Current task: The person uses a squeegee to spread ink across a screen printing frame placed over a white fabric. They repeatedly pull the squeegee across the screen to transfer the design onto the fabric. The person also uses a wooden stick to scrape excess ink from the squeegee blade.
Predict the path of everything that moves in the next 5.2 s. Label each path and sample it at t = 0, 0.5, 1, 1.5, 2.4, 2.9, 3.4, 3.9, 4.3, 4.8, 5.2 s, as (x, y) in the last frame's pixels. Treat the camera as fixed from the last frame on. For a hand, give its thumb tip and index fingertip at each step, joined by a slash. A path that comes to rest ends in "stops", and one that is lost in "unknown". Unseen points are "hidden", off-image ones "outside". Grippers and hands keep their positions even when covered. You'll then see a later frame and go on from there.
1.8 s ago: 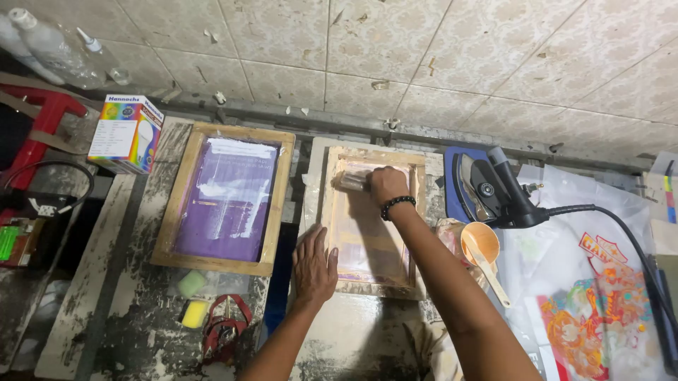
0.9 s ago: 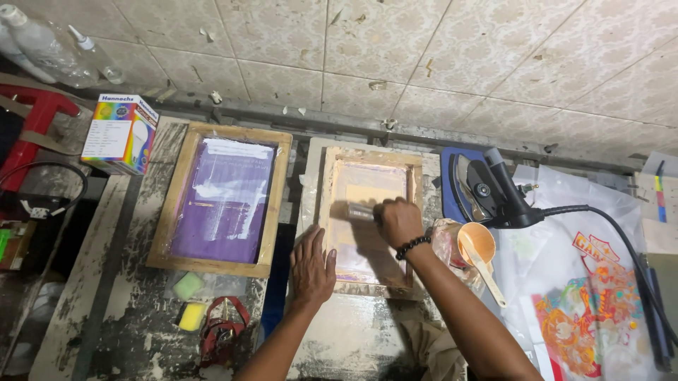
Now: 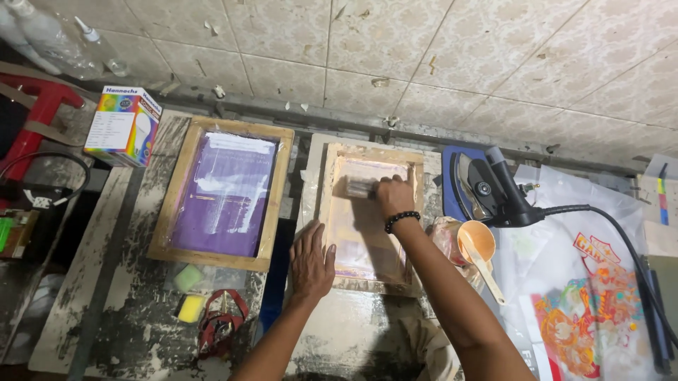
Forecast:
ink-stained squeegee: (373, 189) (369, 168) (368, 240) (372, 220) (376, 195) (375, 173) (367, 245) (371, 227) (376, 184) (378, 197) (375, 211)
right hand: (385, 198)/(384, 200) (380, 171)/(381, 175) (383, 243)/(384, 241) (383, 227)/(384, 228) (388, 202)/(387, 202) (388, 181)/(387, 185) (382, 252)/(382, 250) (381, 233)/(378, 236) (387, 186)/(388, 188) (391, 203)/(390, 206) (386, 222)/(386, 222)

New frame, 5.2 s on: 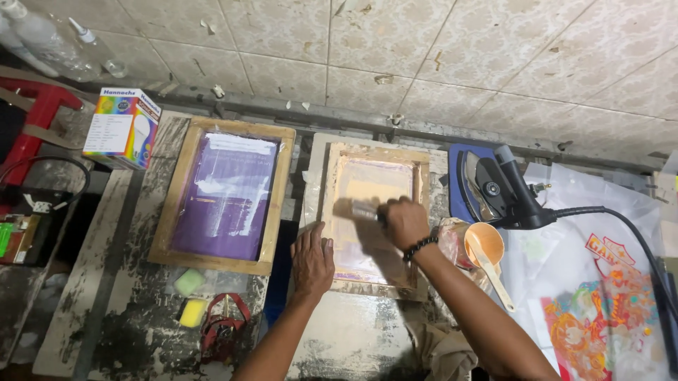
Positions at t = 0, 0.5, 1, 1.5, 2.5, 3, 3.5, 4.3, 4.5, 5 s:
ink-stained squeegee: (377, 213) (368, 236) (371, 209) (377, 192) (379, 178) (370, 251) (374, 230) (380, 214) (368, 200) (371, 172)
right hand: (389, 224)/(389, 224) (375, 242)/(376, 239) (383, 220)/(379, 224) (392, 195)/(391, 198) (391, 185)/(392, 186) (383, 256)/(383, 256) (389, 238)/(388, 238) (395, 221)/(394, 221) (380, 213)/(380, 211) (383, 175)/(384, 179)

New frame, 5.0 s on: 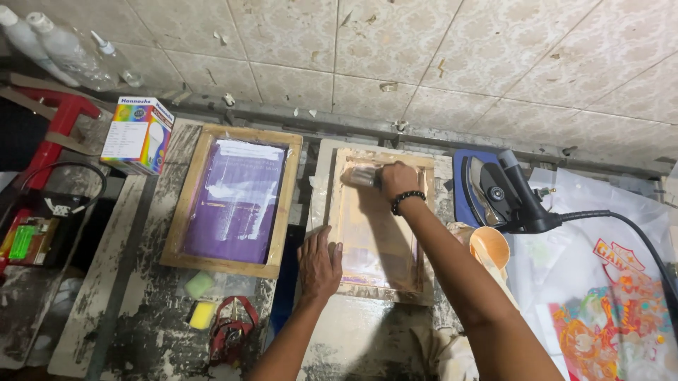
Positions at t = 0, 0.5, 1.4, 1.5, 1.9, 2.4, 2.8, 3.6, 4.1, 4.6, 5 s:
ink-stained squeegee: (376, 178) (380, 245) (370, 186) (368, 199) (367, 245) (380, 240) (375, 230) (381, 249) (386, 193) (386, 192) (369, 216)
left hand: (340, 243)/(330, 226) (334, 242)/(331, 225) (332, 242)/(331, 226) (331, 242)/(332, 226) (324, 245)/(329, 227) (326, 242)/(330, 226) stops
right hand: (388, 181)/(388, 184) (390, 249)/(391, 248) (382, 188)/(383, 187) (379, 204)/(379, 198) (380, 244)/(380, 244) (394, 246)/(392, 243) (388, 240)/(384, 239) (393, 252)/(393, 254) (398, 200)/(396, 205) (397, 197)/(398, 200) (381, 214)/(381, 215)

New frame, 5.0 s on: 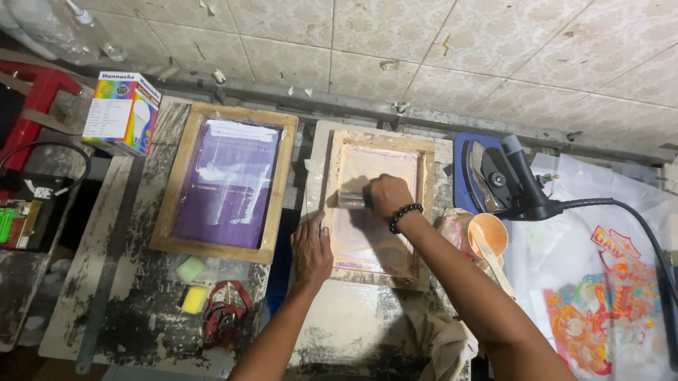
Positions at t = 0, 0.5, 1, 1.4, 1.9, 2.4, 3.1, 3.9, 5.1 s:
ink-stained squeegee: (366, 201) (378, 208) (382, 190) (380, 197) (383, 239) (374, 216) (366, 207) (375, 218) (376, 249)
right hand: (378, 198)/(378, 200) (389, 210)/(389, 212) (393, 197)/(393, 201) (392, 202)/(394, 203) (393, 248)/(395, 243) (388, 222)/(385, 225) (379, 207)/(380, 207) (390, 224)/(388, 227) (386, 255)/(391, 250)

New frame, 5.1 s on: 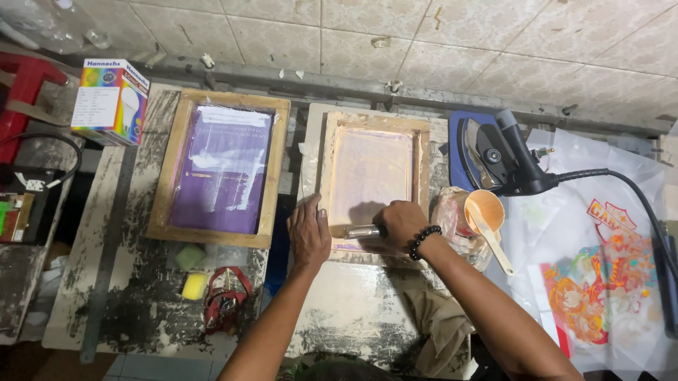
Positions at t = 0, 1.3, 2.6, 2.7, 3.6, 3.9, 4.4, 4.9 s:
ink-stained squeegee: (374, 231) (370, 193) (416, 192) (411, 199) (360, 222) (364, 220) (364, 227) (365, 229)
flat wooden stick: (489, 237) (489, 237) (489, 237) (489, 237) (489, 237) (485, 228) (458, 205) (444, 196)
left hand: (321, 210)/(321, 194) (322, 209)/(322, 193) (345, 250)/(341, 239) (365, 262)/(367, 256) (338, 217)/(340, 221) (340, 208)/(345, 214) (345, 210)/(351, 208) (346, 211)/(353, 210)
right hand: (385, 235)/(390, 231) (372, 200)/(370, 185) (419, 191)/(425, 196) (417, 199)/(419, 194) (450, 279)/(455, 274) (492, 253)/(496, 240) (496, 236)/(487, 235) (480, 217)/(475, 207)

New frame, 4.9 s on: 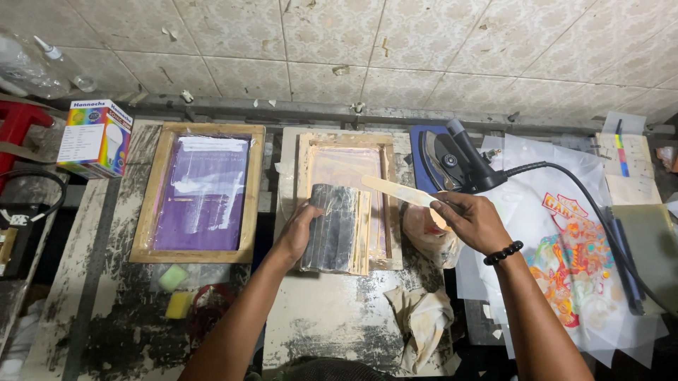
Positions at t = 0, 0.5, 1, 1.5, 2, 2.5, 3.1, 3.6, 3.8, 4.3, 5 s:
flat wooden stick: (406, 194) (402, 193) (401, 192) (404, 189) (413, 207) (406, 244) (419, 230) (404, 200) (402, 200) (402, 200) (394, 225)
left hand: (318, 212)/(325, 213) (317, 211)/(325, 215) (318, 211)/(325, 213) (317, 213)/(323, 214) (309, 212)/(316, 215) (305, 213)/(311, 216) (307, 213)/(313, 215) (318, 214)/(323, 217) (318, 212)/(323, 215) (320, 212)/(326, 214) (312, 212)/(317, 217)
right hand: (435, 206)/(431, 199) (431, 202)/(425, 195) (429, 200)/(424, 192) (433, 201)/(430, 193) (435, 229)/(428, 216) (435, 268)/(424, 251) (451, 250)/(446, 243) (437, 210)/(431, 205) (435, 210)/(429, 204) (436, 213)/(429, 207) (433, 234)/(423, 227)

